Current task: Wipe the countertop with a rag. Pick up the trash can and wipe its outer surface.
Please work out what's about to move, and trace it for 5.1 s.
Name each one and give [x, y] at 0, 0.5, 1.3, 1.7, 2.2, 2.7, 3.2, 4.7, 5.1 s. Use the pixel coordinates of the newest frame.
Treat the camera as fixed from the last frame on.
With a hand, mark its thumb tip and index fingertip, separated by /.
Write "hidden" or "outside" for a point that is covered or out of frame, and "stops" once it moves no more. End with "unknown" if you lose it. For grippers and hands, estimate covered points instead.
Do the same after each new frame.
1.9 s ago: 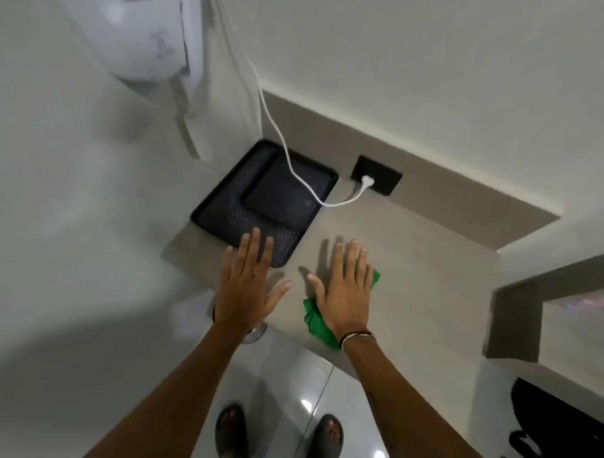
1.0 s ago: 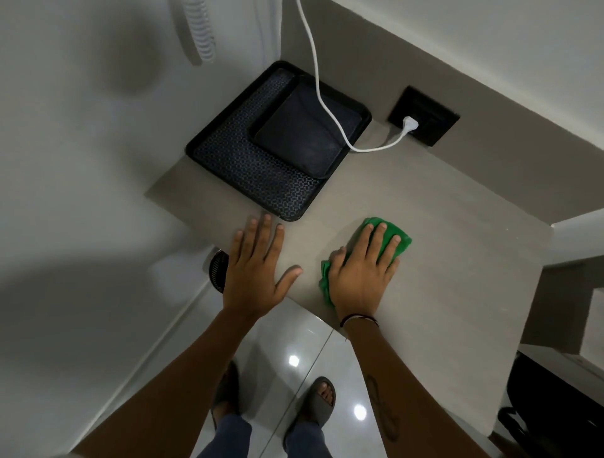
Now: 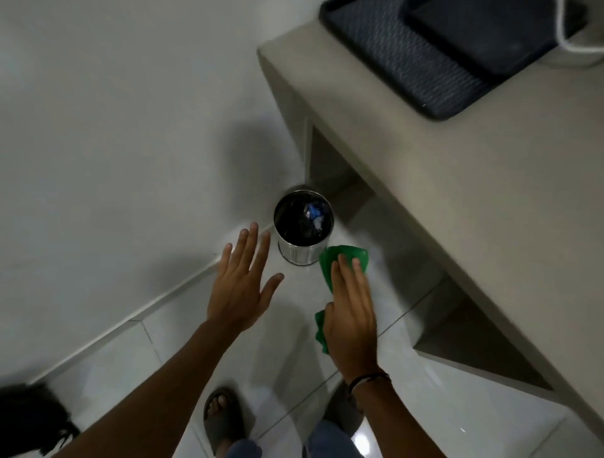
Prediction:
green rag: [338, 272] [333, 260] [328, 259] [314, 262] [321, 271] [303, 260] [303, 244] [309, 243] [307, 250]
perforated steel trash can: [303, 227] [303, 227] [296, 255] [282, 269] [288, 268] [285, 267] [286, 265] [290, 264] [292, 266]
left hand: [281, 275]/[264, 234] [290, 252]/[288, 229] [298, 241]/[290, 244] [279, 232]/[272, 242] [284, 220]/[276, 237] [279, 214]/[272, 234] [279, 213]/[275, 232] [281, 211]/[274, 229] [273, 214]/[270, 231]
right hand: [342, 301]/[340, 267] [335, 271]/[340, 249] [330, 259]/[339, 242] [316, 264]/[326, 245] [330, 268]/[340, 253] [309, 260]/[319, 241] [302, 251]/[309, 232] [313, 242]/[321, 222] [316, 239]/[321, 221]

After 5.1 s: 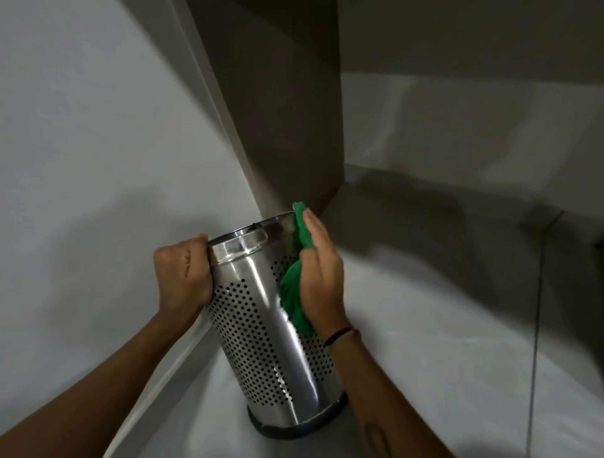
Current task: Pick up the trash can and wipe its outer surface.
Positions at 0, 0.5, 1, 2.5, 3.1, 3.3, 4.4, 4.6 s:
green rag: [296, 276] [306, 274] [291, 271] [319, 283] [306, 243] [297, 231] [326, 303] [327, 319]
perforated steel trash can: [276, 325] [278, 322] [268, 316] [282, 318] [285, 315] [287, 314] [288, 310] [284, 318]
left hand: [200, 235]/[202, 270] [209, 228]/[208, 263] [216, 216]/[217, 254] [200, 231]/[208, 274] [219, 227]/[219, 265] [217, 226]/[219, 264] [201, 247]/[199, 287] [199, 256]/[192, 293]
right hand: [306, 250]/[301, 218] [316, 243]/[312, 218] [294, 332]/[279, 281] [327, 285]/[322, 239] [300, 276]/[309, 225] [283, 283]/[284, 235] [344, 276]/[341, 254] [346, 290]/[343, 266]

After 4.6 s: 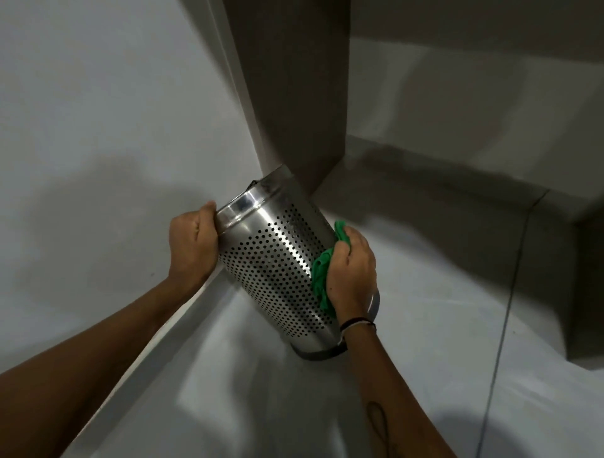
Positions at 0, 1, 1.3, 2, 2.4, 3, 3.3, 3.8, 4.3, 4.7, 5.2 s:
green rag: [325, 270] [266, 204] [333, 235] [345, 261] [347, 240] [339, 242] [317, 219] [332, 231] [343, 256] [358, 279] [356, 317]
perforated steel trash can: [287, 264] [307, 273] [288, 267] [294, 268] [283, 260] [296, 257] [302, 262] [288, 259] [276, 267] [294, 286] [295, 264]
left hand: [210, 203]/[204, 236] [219, 203]/[215, 252] [214, 214]/[206, 255] [252, 205]/[232, 247] [245, 205]/[228, 246] [281, 182]/[260, 218] [283, 178]/[264, 217] [259, 171]/[248, 219] [244, 196]/[221, 239] [266, 236]/[222, 267] [293, 196]/[257, 228]
right hand: [344, 243]/[342, 225] [251, 243]/[255, 205] [317, 267]/[324, 230] [353, 236]/[341, 229] [351, 243]/[346, 223] [324, 272]/[337, 234] [299, 258]/[312, 215] [310, 258]/[324, 224] [346, 270]/[345, 242] [340, 253]/[327, 261] [324, 337]/[356, 312]

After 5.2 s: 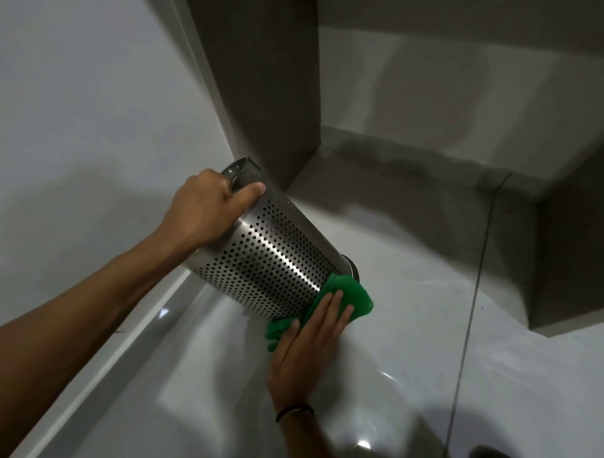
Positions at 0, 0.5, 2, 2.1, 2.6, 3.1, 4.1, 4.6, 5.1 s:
green rag: [332, 299] [339, 252] [337, 249] [326, 245] [339, 271] [286, 258] [326, 266] [318, 242] [335, 253]
perforated steel trash can: [268, 249] [263, 251] [255, 245] [256, 247] [268, 268] [247, 264] [267, 256] [257, 254] [264, 257]
left hand: [263, 181]/[228, 215] [258, 182]/[239, 216] [230, 203]/[197, 241] [235, 214]/[196, 250] [251, 262]/[225, 281] [209, 250]/[180, 284] [220, 214]/[212, 250] [199, 212]/[193, 254] [210, 217]/[201, 259]
right hand: [302, 321]/[332, 295] [337, 264]/[339, 240] [324, 264]/[332, 244] [333, 242]/[325, 229] [332, 234]/[313, 243] [303, 229]/[291, 213] [335, 249]/[342, 230] [325, 244]/[328, 226] [342, 261]/[341, 241]

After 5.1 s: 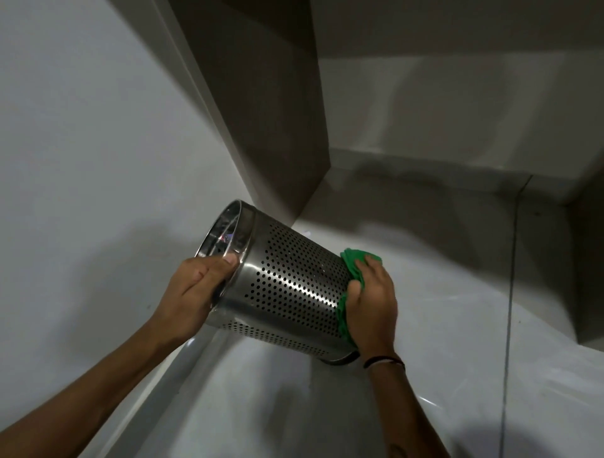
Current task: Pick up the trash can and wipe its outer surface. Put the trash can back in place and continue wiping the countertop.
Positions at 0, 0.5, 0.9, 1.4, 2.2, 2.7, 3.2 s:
green rag: [352, 276] [345, 286] [280, 227] [359, 282] [331, 193] hidden hidden
perforated steel trash can: [281, 285] [282, 284] [288, 280] [280, 276] [247, 215] stops
left hand: [226, 252]/[221, 292] [230, 249]/[222, 293] [249, 248]/[237, 282] [284, 276]/[271, 282] [256, 234]/[240, 205] unknown
right hand: [359, 283]/[357, 262] [355, 270]/[340, 248] [283, 250]/[283, 213] [370, 275]/[365, 247] [341, 205]/[338, 174] unknown

